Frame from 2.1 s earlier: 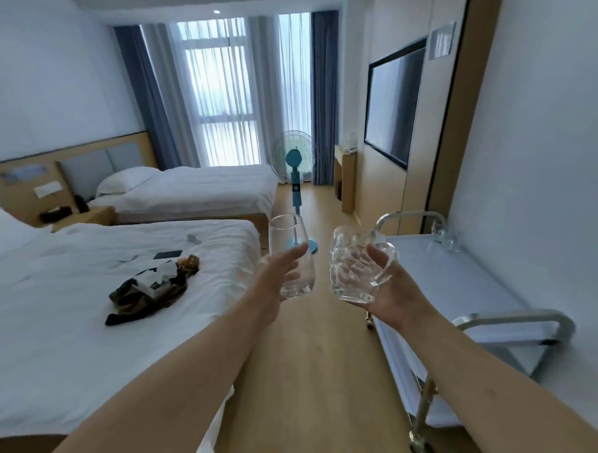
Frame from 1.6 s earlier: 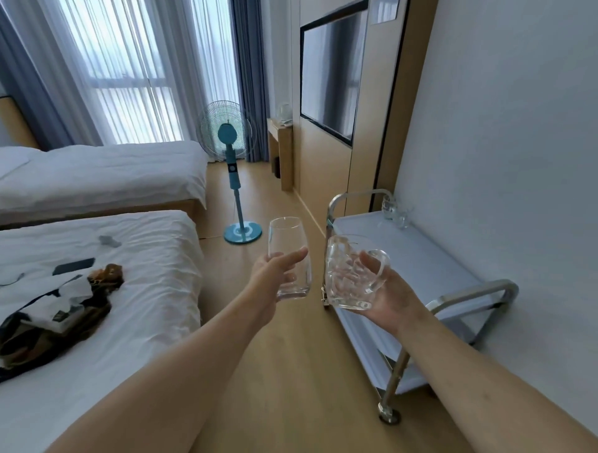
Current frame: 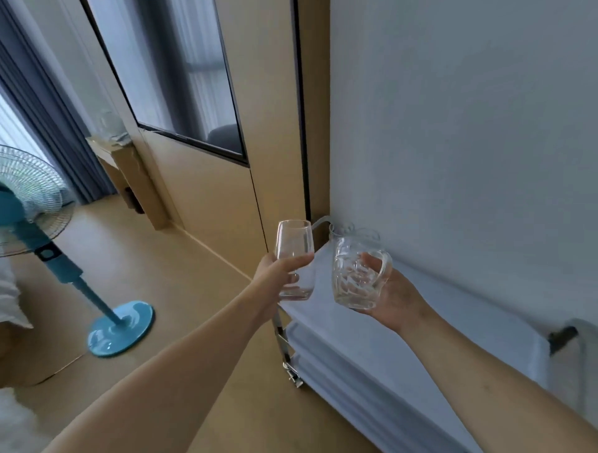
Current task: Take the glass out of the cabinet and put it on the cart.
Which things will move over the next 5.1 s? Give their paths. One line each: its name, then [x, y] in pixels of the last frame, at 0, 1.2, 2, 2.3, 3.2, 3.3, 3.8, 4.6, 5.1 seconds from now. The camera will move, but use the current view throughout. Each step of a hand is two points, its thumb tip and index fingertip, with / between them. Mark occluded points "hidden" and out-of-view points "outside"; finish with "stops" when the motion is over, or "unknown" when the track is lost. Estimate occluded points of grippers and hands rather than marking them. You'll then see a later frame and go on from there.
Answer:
tall clear glass: [295, 260] [351, 254] [356, 256] [357, 258] [345, 260] [338, 263] [303, 295] [288, 376] [311, 389]
dimpled glass mug with handle: [359, 273] [394, 268] [392, 261] stops
left hand: [318, 256]/[295, 256] [367, 255]/[345, 250] [371, 266]/[347, 251] [372, 269]/[349, 254] [355, 275]/[341, 255] [347, 279]/[334, 258] [308, 313]/[300, 290] [292, 408]/[286, 364] [315, 417]/[309, 380]
right hand: [354, 251]/[341, 263] [384, 269]/[405, 257] [387, 271]/[397, 246] [391, 274]/[396, 247] [399, 304]/[415, 293] [386, 309]/[403, 298] [336, 349]/[355, 339] [326, 434]/[353, 420] [341, 423]/[361, 413]

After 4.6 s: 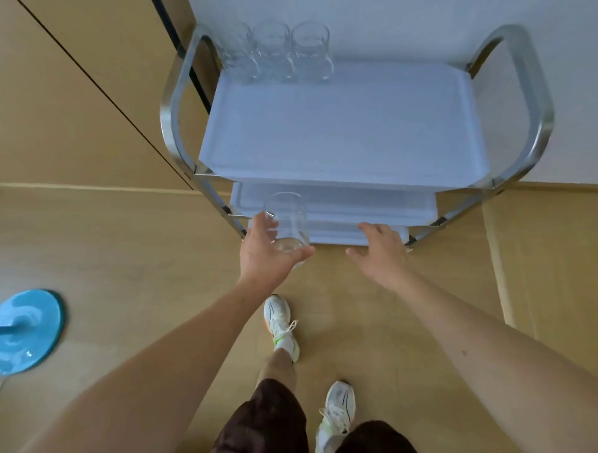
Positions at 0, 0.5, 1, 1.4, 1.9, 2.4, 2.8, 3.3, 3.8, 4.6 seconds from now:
tall clear glass: [288, 225] [301, 234] [317, 219] [328, 205] [347, 196] [343, 169] [340, 145] [340, 132] [339, 130] [338, 148]
left hand: [314, 247]/[276, 217] [319, 248]/[294, 225] [332, 221]/[309, 200] [341, 205]/[320, 183] [358, 199]/[340, 174] [330, 190]/[323, 173] stops
right hand: [348, 247]/[361, 224] [338, 238]/[349, 221] [339, 215]/[348, 200] [351, 213]/[361, 199] [342, 206]/[356, 188] [335, 178]/[353, 159] [333, 153]/[349, 142] [332, 140]/[350, 129] [331, 137]/[354, 120] [346, 186]/[358, 175]

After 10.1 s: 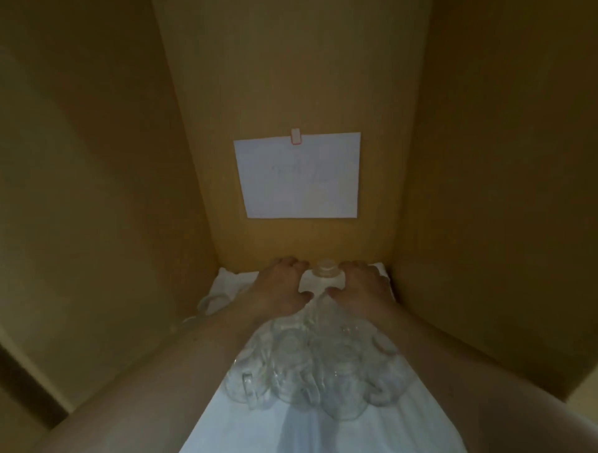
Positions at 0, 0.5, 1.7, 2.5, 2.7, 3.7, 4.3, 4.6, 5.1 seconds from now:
tall clear glass: [326, 275] [331, 273] [259, 220] [244, 225] [241, 230] outside hidden hidden hidden
dimpled glass mug with handle: hidden hidden [345, 224] [373, 291] [377, 290] hidden hidden hidden hidden
left hand: [313, 292]/[306, 262] [333, 283]/[334, 258] [298, 208]/[256, 187] [281, 265]/[195, 212] [284, 278]/[225, 229] outside/[489, 394] unknown
right hand: [324, 287]/[336, 270] [348, 284]/[353, 273] [354, 207]/[361, 212] [366, 296]/[356, 263] [378, 284]/[369, 257] unknown

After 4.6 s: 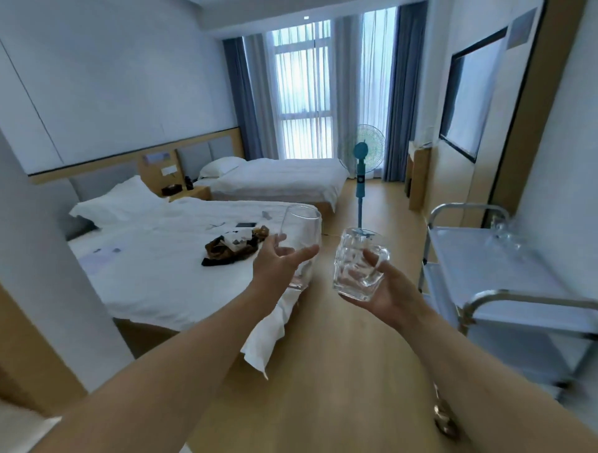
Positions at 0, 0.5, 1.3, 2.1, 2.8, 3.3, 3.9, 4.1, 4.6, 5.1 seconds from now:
tall clear glass: [299, 246] [358, 236] [362, 208] [385, 193] [435, 189] [455, 196] [483, 210] [489, 219] [498, 229] [501, 230]
dimpled glass mug with handle: [359, 264] [403, 254] [391, 225] [410, 201] [456, 203] [465, 212] [498, 229] [516, 244] [535, 254] [534, 254]
left hand: [321, 244]/[290, 235] [377, 231]/[351, 225] [370, 204]/[361, 205] [393, 192]/[385, 191] [441, 186]/[438, 189] [457, 191]/[461, 197] [487, 208]/[485, 212] [493, 219]/[490, 217] [499, 235]/[497, 227] [503, 237]/[500, 228]
right hand: [362, 256]/[349, 254] [404, 243]/[390, 244] [393, 216]/[384, 217] [411, 191]/[406, 195] [456, 192]/[453, 201] [463, 202]/[467, 211] [497, 221]/[500, 228] [510, 231]/[522, 249] [517, 251]/[547, 254] [517, 258]/[544, 249]

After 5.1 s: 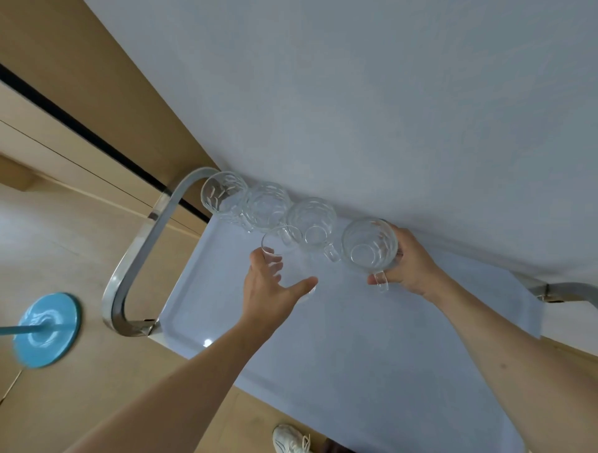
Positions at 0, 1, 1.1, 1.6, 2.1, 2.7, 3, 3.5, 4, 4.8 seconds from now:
tall clear glass: [288, 262] [281, 266] [274, 271] [208, 327] [190, 392] [241, 433] [278, 389] [305, 359] [334, 353] [385, 286]
left hand: [316, 279]/[277, 254] [305, 289]/[272, 259] [298, 295]/[265, 263] [225, 359]/[200, 315] [201, 427]/[183, 378] outside/[234, 417] [292, 409]/[273, 377] [318, 377]/[300, 346] [334, 378]/[328, 341] [336, 349]/[335, 328]
right hand: [368, 285]/[371, 227] [393, 281]/[402, 258] [392, 302]/[406, 280] [292, 392]/[322, 363] outside/[285, 426] [285, 452]/[313, 422] [309, 408]/[333, 386] [315, 373]/[338, 354] [321, 359]/[349, 344] [365, 291]/[395, 286]

